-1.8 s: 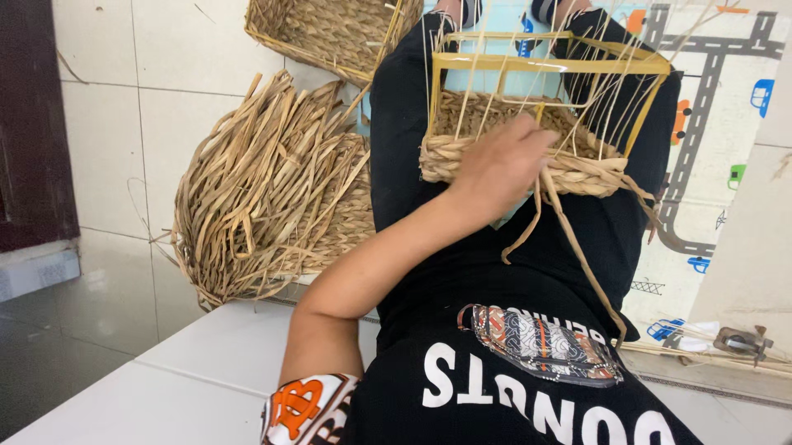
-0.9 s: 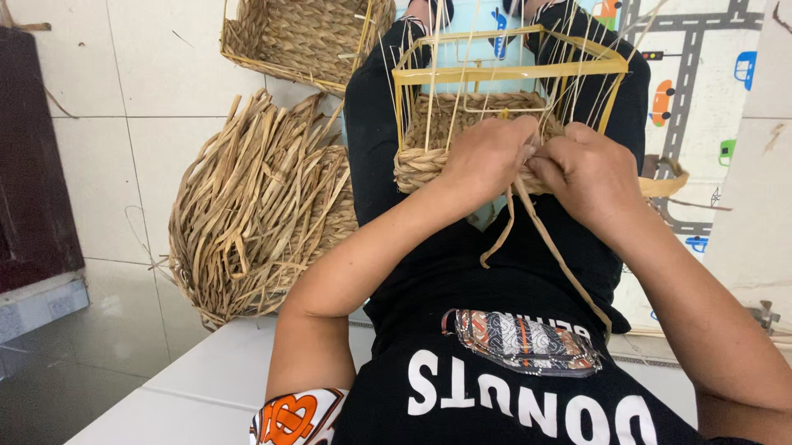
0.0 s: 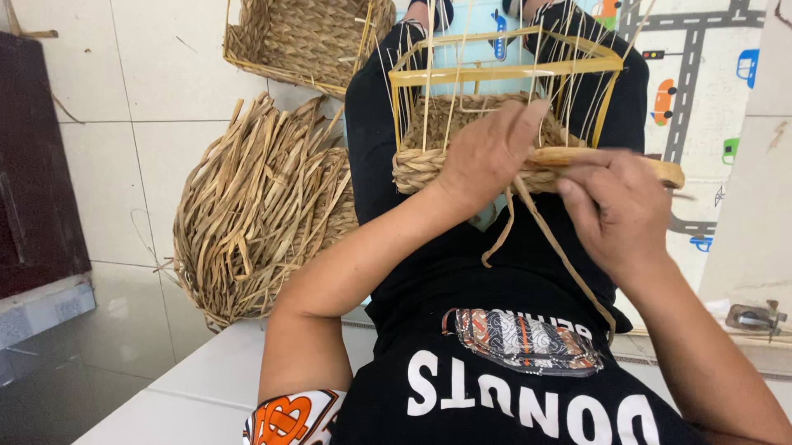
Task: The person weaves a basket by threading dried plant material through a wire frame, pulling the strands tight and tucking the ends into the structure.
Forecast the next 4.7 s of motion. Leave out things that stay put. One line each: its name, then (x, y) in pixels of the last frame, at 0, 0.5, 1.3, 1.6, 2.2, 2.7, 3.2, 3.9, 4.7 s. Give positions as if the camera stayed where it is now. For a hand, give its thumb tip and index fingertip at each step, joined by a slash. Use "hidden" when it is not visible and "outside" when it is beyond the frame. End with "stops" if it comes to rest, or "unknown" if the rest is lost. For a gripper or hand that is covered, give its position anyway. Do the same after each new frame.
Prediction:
wide dried plant strand: (606, 158) (597, 163) (571, 190) (594, 215) (578, 213) (581, 212) (607, 142) (631, 101) (649, 140)
thin dried plant strand: (559, 256) (637, 325) (679, 135) (683, 163) (634, 134) (729, 239) hidden hidden hidden
left hand: (520, 132)/(533, 107) (533, 165)/(538, 155) (534, 159)/(541, 144) (536, 155)/(537, 147) (539, 150)/(545, 146) (546, 150)/(552, 132) (571, 154)/(556, 149) (552, 156)/(547, 153) (562, 161)/(561, 148)
right hand: (559, 188)/(568, 180) (579, 199)/(576, 192) (552, 140)/(551, 140) (554, 154)/(542, 154) (637, 146)/(674, 100) (587, 175)/(598, 176) (618, 146)/(638, 139) (589, 130)/(591, 137) (591, 163)/(593, 146)

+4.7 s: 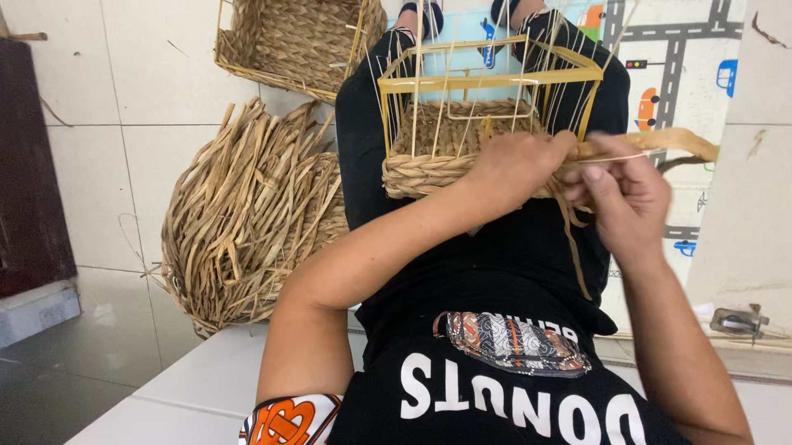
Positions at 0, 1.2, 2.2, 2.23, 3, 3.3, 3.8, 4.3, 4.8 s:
wide dried plant strand: (643, 142) (596, 165) (592, 194) (592, 194) (602, 198) (596, 196) (600, 201) stops
left hand: (558, 162)/(557, 149) (561, 149)/(565, 140) (568, 154)/(571, 143) (569, 152)/(568, 145) (566, 152)/(564, 158) (565, 152)/(561, 161) (567, 153)/(563, 157) (564, 151)/(560, 152) (566, 148)/(568, 129)
right hand: (587, 165)/(588, 148) (568, 191)/(584, 189) (605, 143)/(595, 131) (599, 138)/(591, 130) (617, 146)/(616, 145) (598, 136)/(598, 133) (641, 117)/(640, 135) (603, 154)/(588, 144) (778, 141)/outside

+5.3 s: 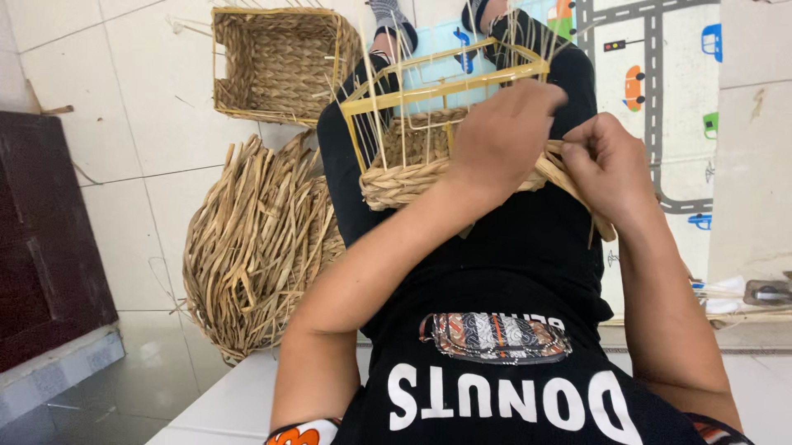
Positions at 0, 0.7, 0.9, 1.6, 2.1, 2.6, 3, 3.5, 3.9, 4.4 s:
partly woven wire-frame basket: (448, 126) (449, 122) (439, 117) (470, 163) (495, 120) (490, 110) (506, 111) (509, 116) stops
wide dried plant strand: (572, 188) (571, 124) (609, 113) (504, 209) (493, 121) (485, 118) (473, 112) (543, 186) (559, 195) (583, 204)
left hand: (542, 116)/(553, 99) (548, 146)/(545, 145) (556, 138)/(546, 126) (387, 257)/(383, 239) (380, 171)/(375, 162) (382, 181)/(376, 173) (383, 171)/(380, 163) (408, 171)/(405, 169) (407, 163)/(401, 151) (395, 196)/(402, 181)
right hand: (570, 144)/(575, 141) (573, 135)/(584, 129) (576, 138)/(586, 141) (622, 87)/(613, 78) (619, 87)/(628, 66) (433, 193)/(429, 186) (426, 160)/(413, 173) (446, 176)/(443, 154) (455, 185)/(455, 177) (449, 178)/(460, 177)

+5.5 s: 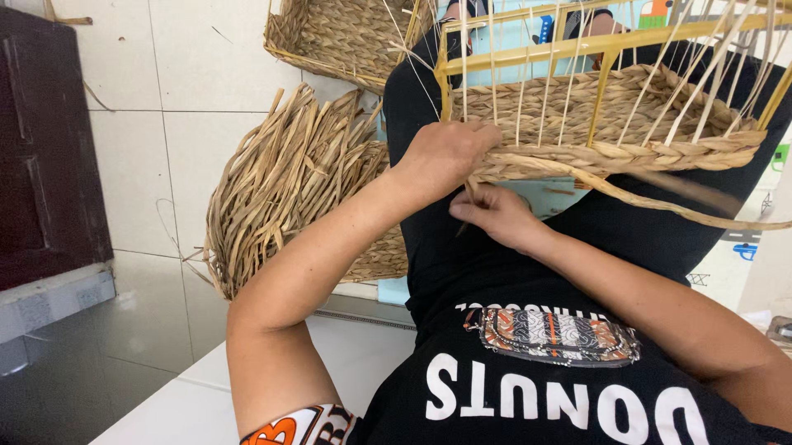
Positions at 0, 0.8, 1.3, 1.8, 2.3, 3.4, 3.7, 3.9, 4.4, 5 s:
partly woven wire-frame basket: (604, 96) (601, 100) (584, 98) (548, 109) (518, 99) (514, 102) (542, 104) (549, 101) (564, 98) (571, 100)
wide dried plant strand: (613, 190) (591, 217) (559, 199) (500, 173) (541, 196) (541, 196) (541, 196) (541, 196) (554, 208) (546, 217)
long dried plant strand: hidden hidden hidden hidden (301, 162) (511, 170) (540, 145) (550, 144) (588, 133) (659, 182)
left hand: (480, 152)/(486, 142) (485, 151)/(488, 138) (484, 135)/(486, 129) (480, 144)/(484, 138) (320, 167)/(319, 171) (444, 202)/(438, 180) (411, 158)/(405, 145) (429, 146)/(425, 135) (467, 146)/(464, 137) (468, 168)/(479, 157)
right hand: (456, 212)/(460, 212) (520, 136)/(503, 138) (584, 137)/(607, 80) (511, 160)/(521, 156) (562, 154)/(584, 147) (534, 181)/(538, 129) (575, 174)/(578, 135) (577, 179)/(573, 147) (679, 142)/(679, 127) (484, 157)/(488, 141)

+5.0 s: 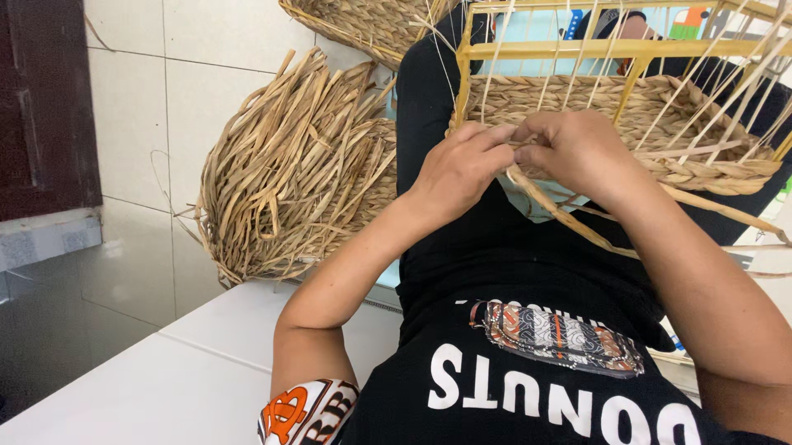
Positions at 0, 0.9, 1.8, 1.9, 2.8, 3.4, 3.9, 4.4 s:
wide dried plant strand: (572, 224) (538, 181) (603, 170) (605, 153) (587, 148) hidden hidden hidden
long dried plant strand: (699, 203) (708, 201) (694, 216) (710, 219) (585, 187) (734, 193) (671, 207) (683, 135)
left hand: (499, 164)/(513, 154) (526, 146)/(526, 139) (524, 125)/(522, 109) (526, 123)/(529, 102) (527, 121)/(529, 107) (545, 160)/(552, 144) (538, 146)/(549, 132) (549, 137)/(552, 123)
right hand: (515, 154)/(521, 139) (550, 202)/(565, 191) (537, 183)/(525, 160) (556, 207)/(537, 189) (611, 155)/(629, 159) (582, 154)/(600, 127) (647, 107)/(630, 115) (570, 179)/(562, 153)

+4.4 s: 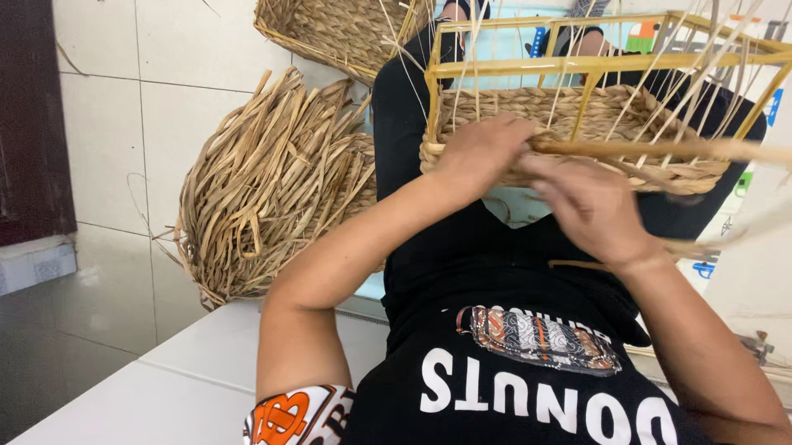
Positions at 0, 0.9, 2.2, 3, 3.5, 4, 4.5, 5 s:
long dried plant strand: (643, 148) (692, 224) (597, 242) (598, 247) (695, 200) (666, 190) (734, 219) (685, 141)
left hand: (523, 152)/(525, 138) (530, 150)/(524, 137) (545, 155)/(539, 153) (544, 148)/(535, 154) (555, 147)/(556, 143) (554, 147)/(556, 144) (563, 159)/(557, 154) (559, 155)/(557, 148)
right hand: (544, 191)/(535, 167) (563, 184)/(577, 176) (557, 158)/(563, 158) (594, 180)/(606, 174) (552, 176)/(564, 171) (560, 196)/(566, 171) (588, 152)/(607, 144) (553, 205)/(568, 201)

